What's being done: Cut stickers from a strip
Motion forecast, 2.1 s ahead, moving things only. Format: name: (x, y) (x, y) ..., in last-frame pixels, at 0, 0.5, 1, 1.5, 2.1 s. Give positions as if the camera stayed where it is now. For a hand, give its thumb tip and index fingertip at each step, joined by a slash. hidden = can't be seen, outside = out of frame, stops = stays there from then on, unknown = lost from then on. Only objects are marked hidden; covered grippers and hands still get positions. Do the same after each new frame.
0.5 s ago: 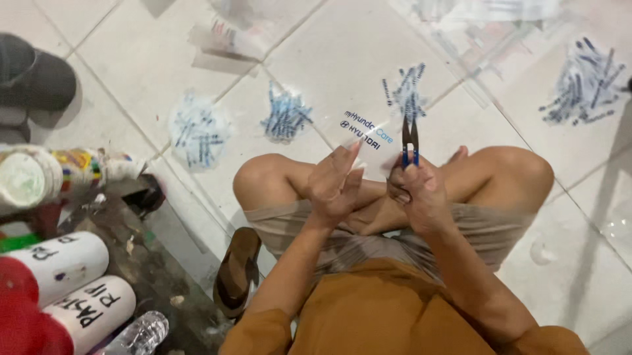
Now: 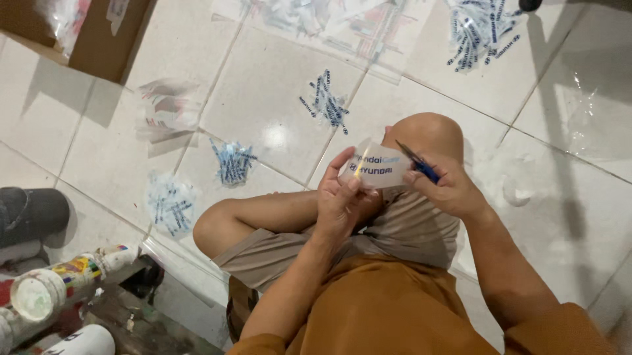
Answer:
translucent Hyundai sticker sheet: (376, 166) (405, 154) (397, 153) (432, 153) (410, 133)
blue-handled thread snips: (420, 164) (466, 155) (447, 178) (478, 130) (463, 138)
left hand: (358, 181)/(348, 153) (427, 166)/(426, 169) (416, 156)/(418, 169) (408, 156)/(406, 161) (417, 162)/(413, 164)
right hand: (406, 172)/(406, 176) (453, 161)/(450, 164) (456, 183)/(423, 185) (461, 139)/(460, 139) (448, 142)/(446, 147)

